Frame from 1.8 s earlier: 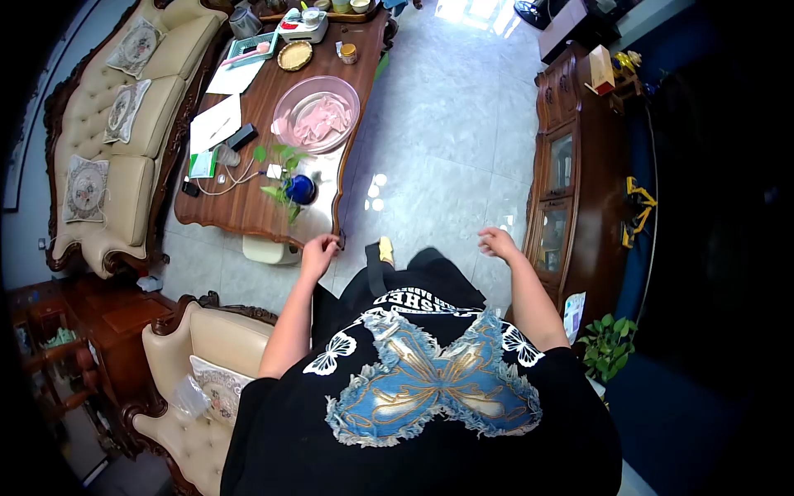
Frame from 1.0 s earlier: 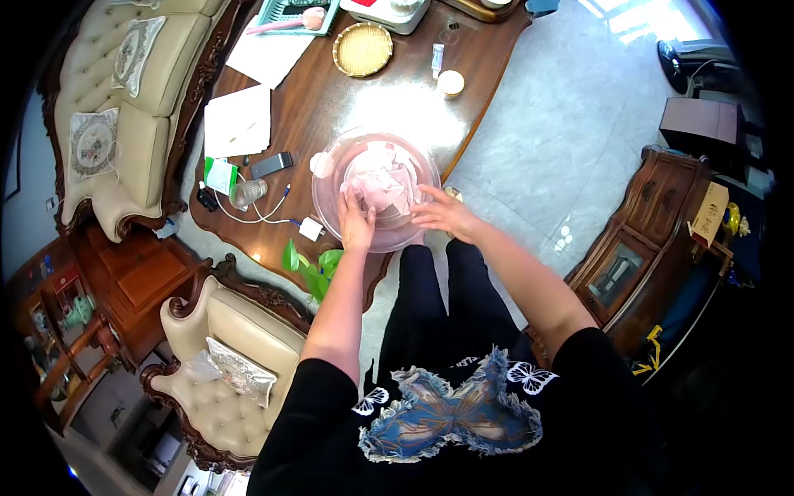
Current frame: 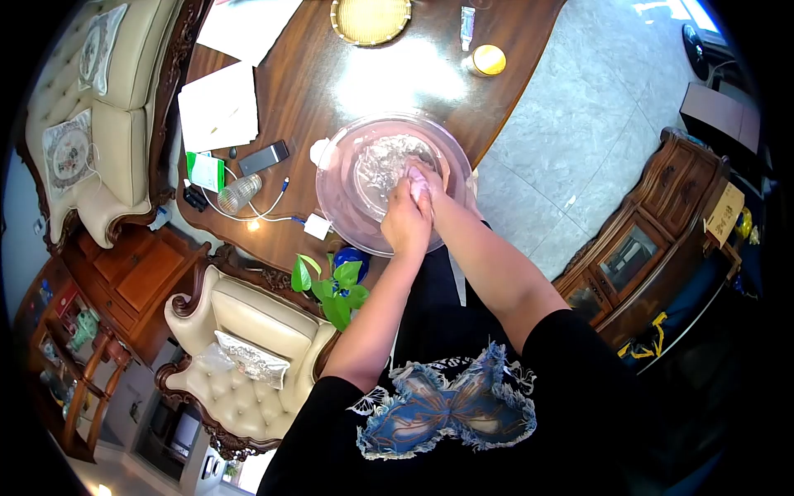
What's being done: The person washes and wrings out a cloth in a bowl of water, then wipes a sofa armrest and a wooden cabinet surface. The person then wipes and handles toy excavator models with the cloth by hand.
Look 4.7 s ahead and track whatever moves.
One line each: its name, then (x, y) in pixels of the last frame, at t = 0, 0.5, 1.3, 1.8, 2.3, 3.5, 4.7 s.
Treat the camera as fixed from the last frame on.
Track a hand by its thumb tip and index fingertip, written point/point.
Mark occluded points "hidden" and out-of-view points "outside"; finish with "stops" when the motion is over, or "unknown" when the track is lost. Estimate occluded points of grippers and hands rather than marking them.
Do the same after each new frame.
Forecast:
pink cloth: (418, 184) (399, 174) (420, 198) (402, 193) (406, 174) (406, 195) (407, 198)
left hand: (423, 193)/(409, 179) (367, 185)/(354, 173) (436, 216)/(420, 195) (382, 171)/(377, 172) (391, 194)/(392, 166) (381, 178)/(376, 181) (387, 213)/(385, 209)
right hand: (413, 156)/(404, 162) (420, 184)/(434, 163) (408, 145)/(392, 155) (395, 166)/(393, 173) (410, 192)/(432, 163) (411, 161)/(405, 167) (431, 182)/(437, 146)

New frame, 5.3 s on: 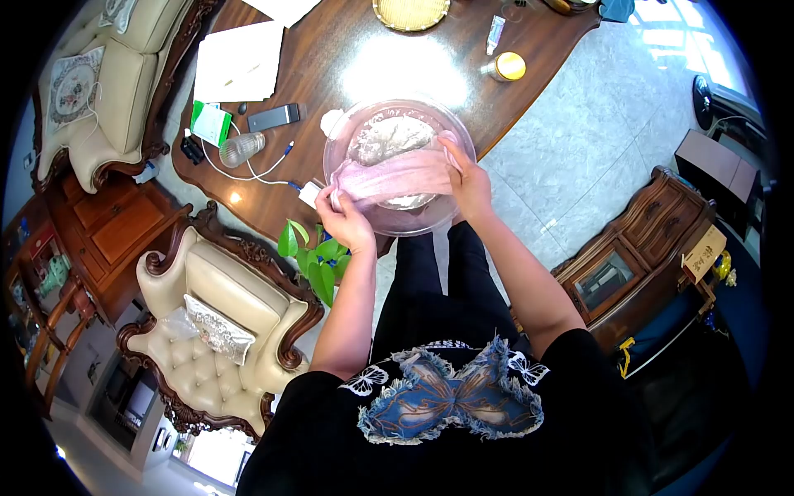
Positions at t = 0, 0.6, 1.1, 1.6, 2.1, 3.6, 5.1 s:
pink cloth: (392, 176) (406, 148) (405, 152) (432, 166) (403, 164) (403, 181) (407, 178)
left hand: (340, 194)/(333, 192) (415, 173)/(383, 139) (411, 179)/(409, 153) (445, 185)/(431, 169) (373, 169)/(365, 173) (406, 194)/(399, 177) (424, 191)/(416, 194)
right hand: (453, 170)/(444, 140) (437, 190)/(440, 157) (430, 136)/(406, 151) (423, 144)/(412, 145) (414, 149)/(418, 144) (407, 150)/(402, 154) (402, 142)/(405, 165)

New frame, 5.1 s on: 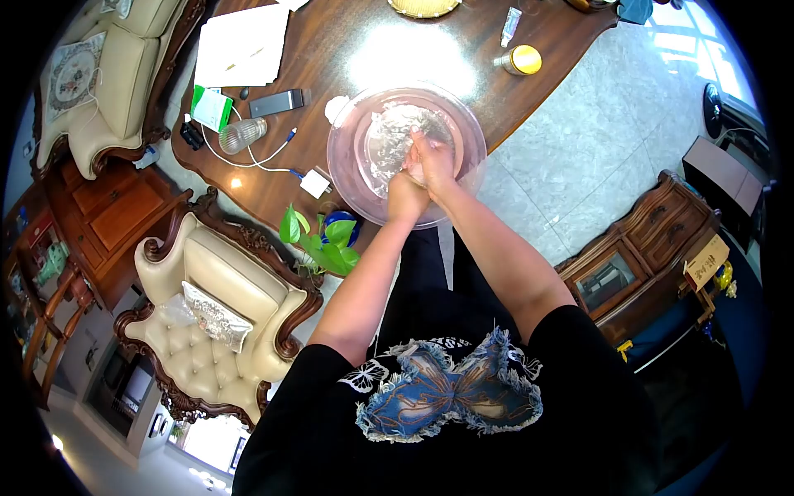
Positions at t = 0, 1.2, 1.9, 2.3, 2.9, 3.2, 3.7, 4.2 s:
pink cloth: (414, 169) (425, 166) (416, 175) (423, 213) (427, 219) (489, 246) (639, 320) (628, 415)
left hand: (431, 183)/(423, 185) (437, 196)/(414, 161) (441, 188)/(437, 190) (439, 205)/(436, 198) (441, 231)/(431, 216) (448, 231)/(435, 204) (596, 377)/(631, 360) (610, 466)/(638, 421)
right hand: (411, 131)/(413, 155) (421, 142)/(423, 133) (407, 135)/(406, 160) (388, 149)/(394, 158) (402, 175)/(397, 144) (483, 236)/(427, 225) (625, 316)/(617, 281) (645, 384)/(648, 378)

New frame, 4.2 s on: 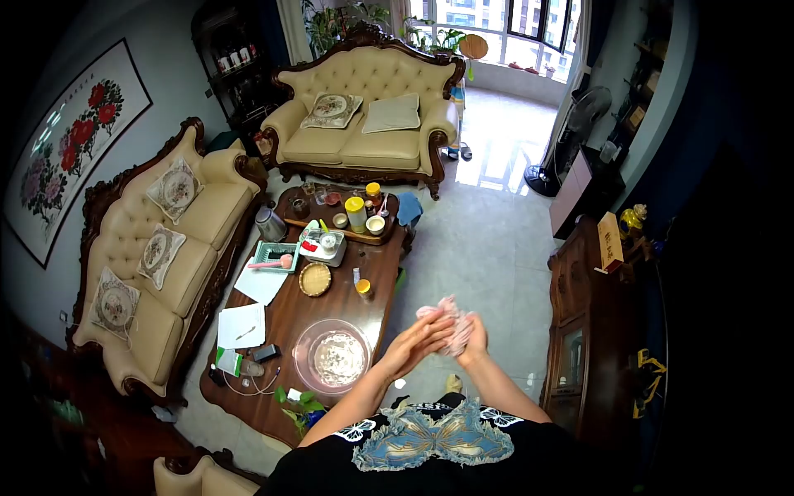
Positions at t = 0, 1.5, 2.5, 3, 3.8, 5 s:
pink cloth: (449, 322) (552, 257) (555, 281) (548, 274) (526, 277) (512, 181)
left hand: (427, 326)/(442, 312) (562, 255)/(548, 257) (547, 249)/(546, 262) (503, 248)/(500, 250) (497, 244)/(491, 233) (485, 171)/(491, 165)
right hand: (463, 312)/(443, 306) (556, 300)/(557, 269) (576, 276)/(563, 273) (581, 275)/(581, 268) (571, 277)/(571, 272) (539, 192)/(532, 183)

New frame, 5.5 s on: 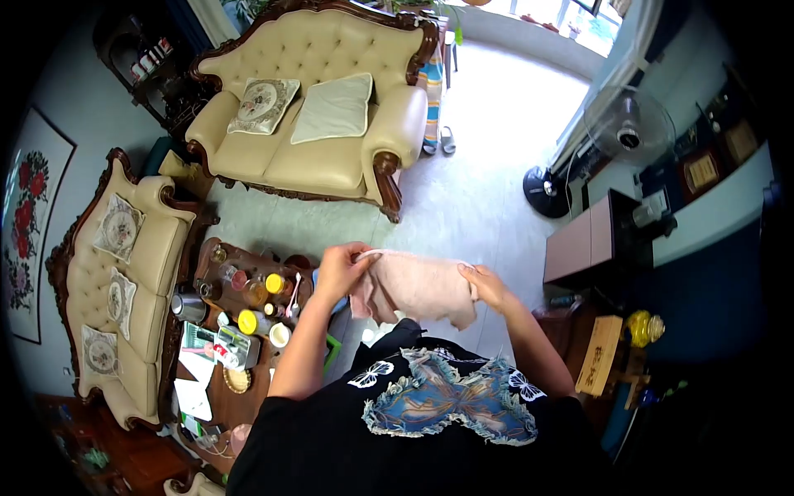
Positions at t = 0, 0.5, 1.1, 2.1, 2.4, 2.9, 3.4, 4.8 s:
pink cloth: (416, 288) (441, 176) (422, 79) (401, 110) (397, 107) (379, 156) (396, 124) (389, 138)
left hand: (373, 260)/(371, 255) (445, 190)/(450, 186) (407, 140)/(409, 140) (379, 145)/(373, 142) (387, 151)/(386, 148) (372, 163)/(373, 160) (365, 123)/(382, 123) (424, 130)/(410, 130)
right hand: (460, 270)/(449, 279) (449, 182)/(435, 187) (422, 89)/(421, 90) (388, 102)/(386, 100) (386, 117)/(387, 102) (384, 166)/(378, 162) (403, 113)/(391, 121) (398, 127)/(391, 138)

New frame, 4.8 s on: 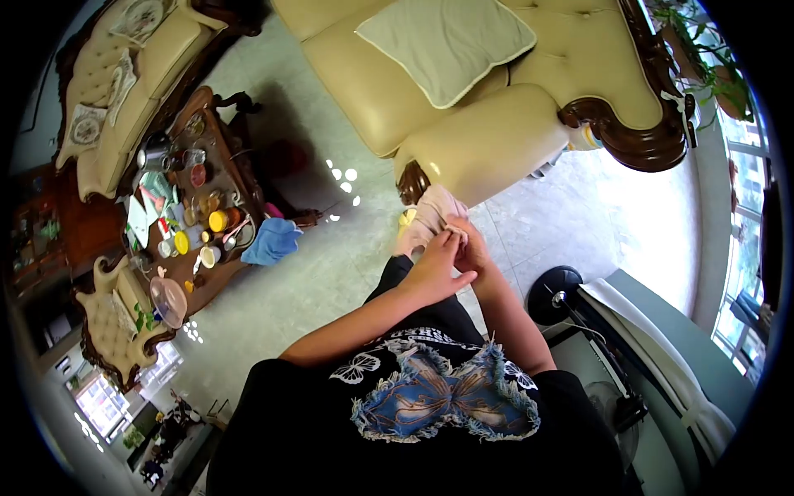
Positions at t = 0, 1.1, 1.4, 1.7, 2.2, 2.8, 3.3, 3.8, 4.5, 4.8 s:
pink cloth: (431, 217) (541, 101) (435, 132) (490, 99) (480, 135) (507, 176) (544, 170) (560, 137) (515, 195) (555, 142)
left hand: (473, 271)/(466, 240) (372, 253)/(375, 251) (393, 256)/(396, 255) (381, 243)/(384, 242) (454, 125)/(445, 109) (473, 127)/(469, 115) (475, 130)/(468, 118) (473, 129)/(467, 117) (467, 130)/(463, 116) (464, 130)/(459, 117)
right hand: (459, 214)/(438, 208) (538, 105)/(545, 93) (431, 136)/(428, 131) (495, 106)/(489, 96) (480, 147)/(473, 133) (496, 187)/(506, 169) (536, 174)/(546, 170) (550, 141)/(566, 137) (509, 202)/(521, 187) (548, 147)/(559, 148)

